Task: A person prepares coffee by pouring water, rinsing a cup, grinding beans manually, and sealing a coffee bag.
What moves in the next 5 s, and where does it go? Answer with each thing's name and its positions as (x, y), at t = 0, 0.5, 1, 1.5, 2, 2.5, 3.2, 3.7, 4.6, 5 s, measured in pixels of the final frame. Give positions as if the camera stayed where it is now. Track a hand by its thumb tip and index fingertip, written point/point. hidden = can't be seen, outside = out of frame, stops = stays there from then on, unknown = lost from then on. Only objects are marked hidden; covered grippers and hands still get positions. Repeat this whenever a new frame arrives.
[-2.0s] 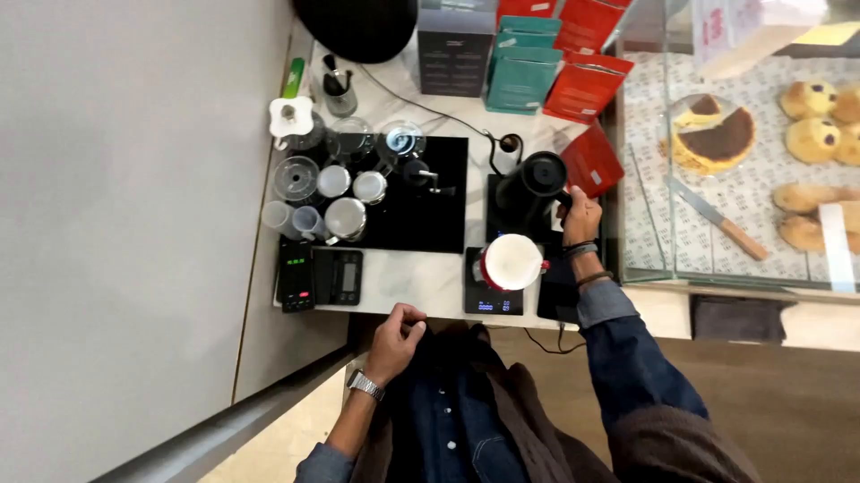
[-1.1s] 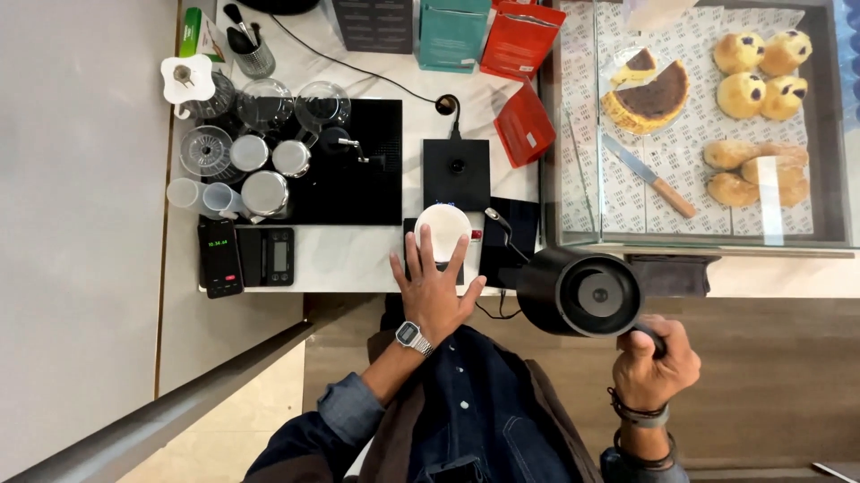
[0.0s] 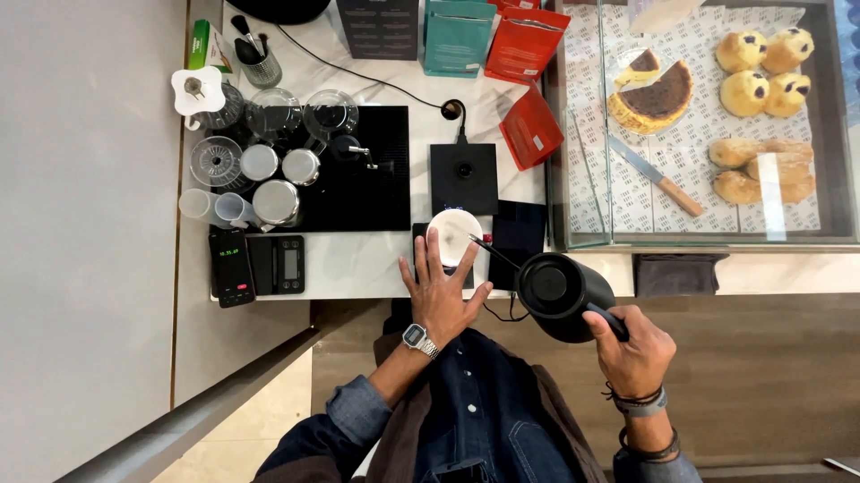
black gooseneck kettle: (564, 297) (580, 300) (579, 318) (551, 314) (575, 306) (550, 323) (567, 313) (543, 315) (542, 313) (569, 303)
left hand: (491, 285)/(475, 243) (484, 279)/(464, 245) (427, 234)/(423, 221) (409, 231)/(410, 227) (430, 232)/(420, 227) (390, 232)/(400, 228) (429, 253)/(414, 241) (417, 259)/(413, 241) (428, 261)/(412, 236) (410, 260)/(405, 240)
right hand: (588, 320)/(610, 326) (608, 323)/(627, 333) (601, 339)/(623, 350) (575, 335)/(596, 345) (599, 328)/(618, 338) (571, 340)/(592, 353) (586, 329)/(609, 343) (565, 332)/(586, 346) (562, 331)/(584, 344) (591, 316)/(610, 336)

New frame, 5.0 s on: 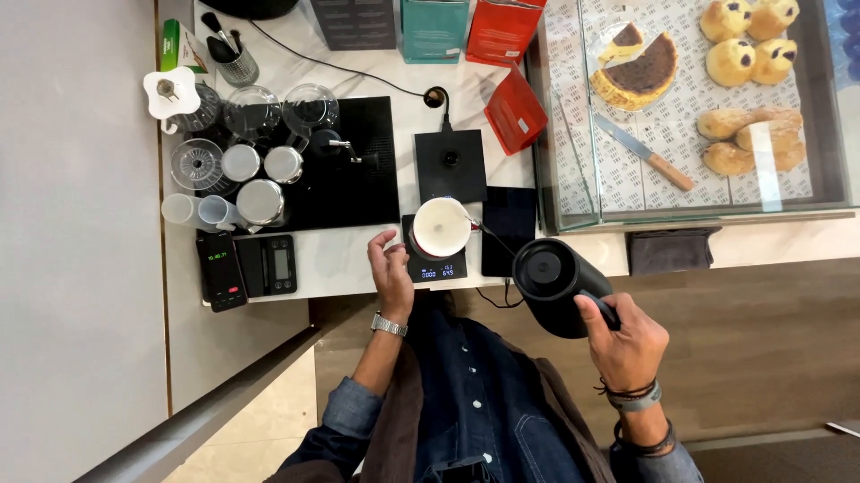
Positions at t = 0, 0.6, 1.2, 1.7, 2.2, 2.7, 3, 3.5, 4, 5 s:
black gooseneck kettle: (560, 286) (537, 289) (542, 298) (558, 286) (532, 296) (547, 292) (554, 263) (474, 140) (454, 143) (458, 144)
left hand: (400, 252)/(393, 233) (380, 255)/(383, 252) (383, 257)/(385, 256) (382, 256)/(391, 255) (387, 260)/(395, 260) (391, 264)/(395, 264) (387, 264)/(391, 265) (373, 291)/(371, 289) (377, 308)/(373, 305) (459, 261)/(417, 197)
right hand: (583, 298)/(602, 316) (562, 298)/(579, 315) (561, 306)/(582, 323) (582, 298)/(599, 316) (557, 305)/(576, 322) (595, 296)/(598, 322) (621, 274)/(602, 306) (517, 144)/(508, 168) (501, 139)/(493, 157) (475, 210)/(472, 219)

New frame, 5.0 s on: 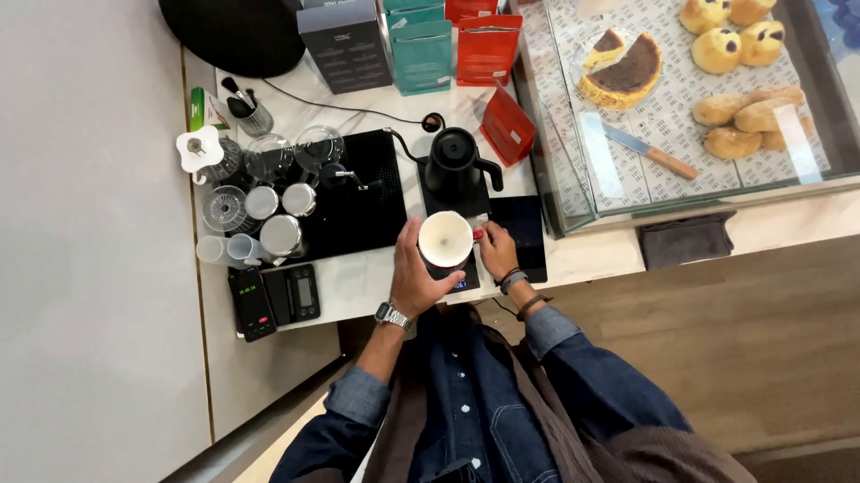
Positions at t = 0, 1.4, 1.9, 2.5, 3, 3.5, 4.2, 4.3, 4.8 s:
red dripper with white paper filter: (445, 239) (449, 242) (451, 241) (450, 242) (457, 251) (623, 338) outside outside outside
left hand: (463, 274)/(415, 218) (461, 272)/(420, 214) (459, 271)/(417, 214) (460, 273)/(421, 211) (467, 285)/(429, 213) (627, 387)/(666, 294) outside outside outside
right hand: (478, 225)/(476, 234) (458, 234)/(474, 229) (487, 226)/(488, 224) (487, 220)/(482, 236) (486, 235)/(488, 257) (643, 344)/(632, 358) outside outside outside

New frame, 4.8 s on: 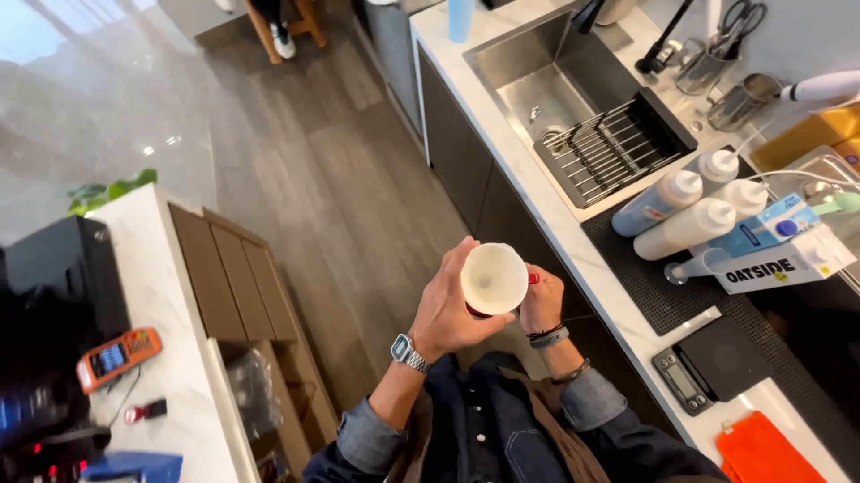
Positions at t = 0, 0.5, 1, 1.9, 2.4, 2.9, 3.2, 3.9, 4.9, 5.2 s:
red dripper with white paper filter: (494, 279) (532, 60) outside outside outside outside outside outside outside outside
clear glass coffee server: hidden hidden hidden (555, 89) (559, 92) (560, 100) (565, 97) (565, 92) (558, 123) (561, 117)
left hand: (511, 317)/(466, 237) (537, 100)/(520, 11) (559, 32)/outside outside outside outside (551, 2)/outside (554, 5)/outside (553, 15)/outside (551, 14)/outside
right hand: (519, 269)/(516, 283) (557, 104)/(547, 111) (576, 75)/(567, 87) (590, 83)/(584, 90) (596, 92)/(592, 99) (600, 97)/(594, 105) (605, 97)/(598, 103) (602, 94)/(593, 101) (524, 140)/(527, 139) (528, 134)/(529, 133)

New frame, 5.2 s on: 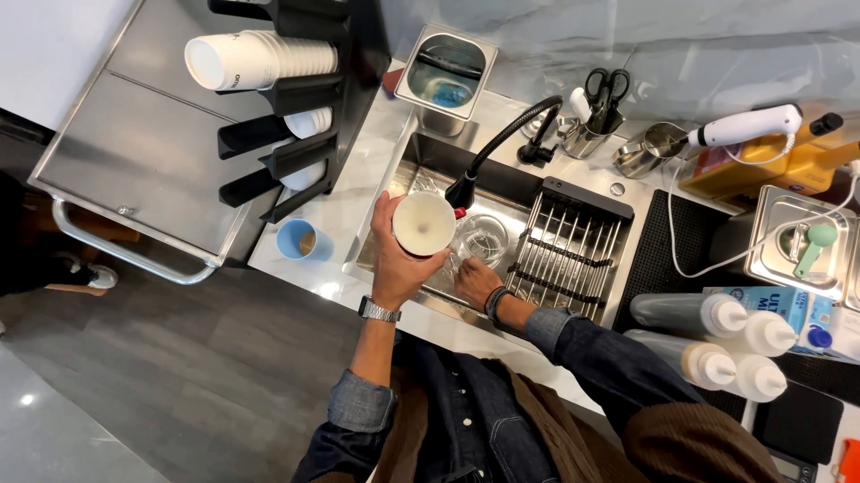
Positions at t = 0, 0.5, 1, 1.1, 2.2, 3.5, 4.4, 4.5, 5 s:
red dripper with white paper filter: (423, 224) (419, 225) (416, 225) (415, 224) (417, 232) (546, 349) outside outside outside
clear glass coffee server: (482, 241) (482, 237) (487, 233) (484, 231) (487, 226) (527, 352) hidden hidden hidden
left hand: (447, 254)/(387, 196) (445, 255)/(388, 200) (443, 255)/(388, 204) (443, 256)/(388, 205) (442, 262)/(385, 207) (511, 378)/(571, 275) outside outside outside
right hand: (464, 280)/(464, 278) (466, 276)/(467, 276) (472, 270)/(473, 270) (473, 270)/(475, 271) (472, 267)/(474, 268) (568, 378)/(558, 385) outside outside outside

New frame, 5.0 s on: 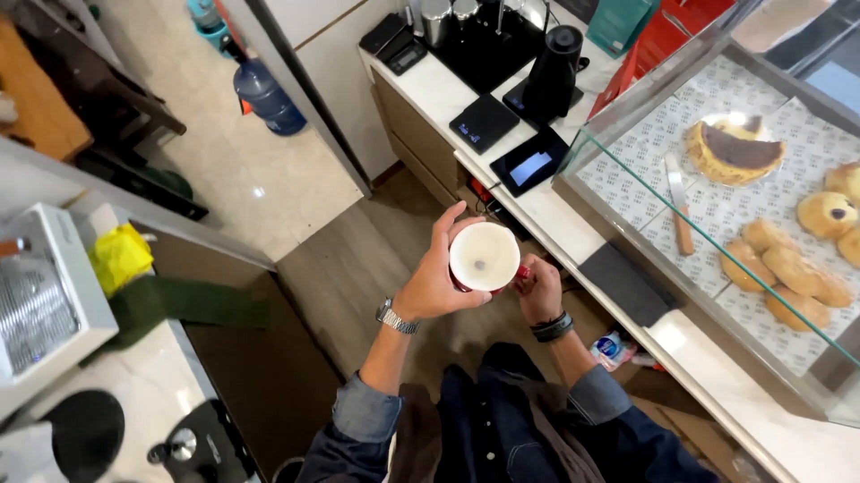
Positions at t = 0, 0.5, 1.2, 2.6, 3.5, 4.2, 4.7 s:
red dripper with white paper filter: (484, 256) (475, 79) (436, 28) (425, 2) stops
left hand: (489, 300)/(459, 203) (469, 103)/(472, 50) (428, 42)/(448, 4) outside (482, 64)/(490, 59) outside outside
right hand: (524, 270)/(526, 279) (508, 127)/(508, 135) (463, 97)/(461, 102) outside outside outside outside

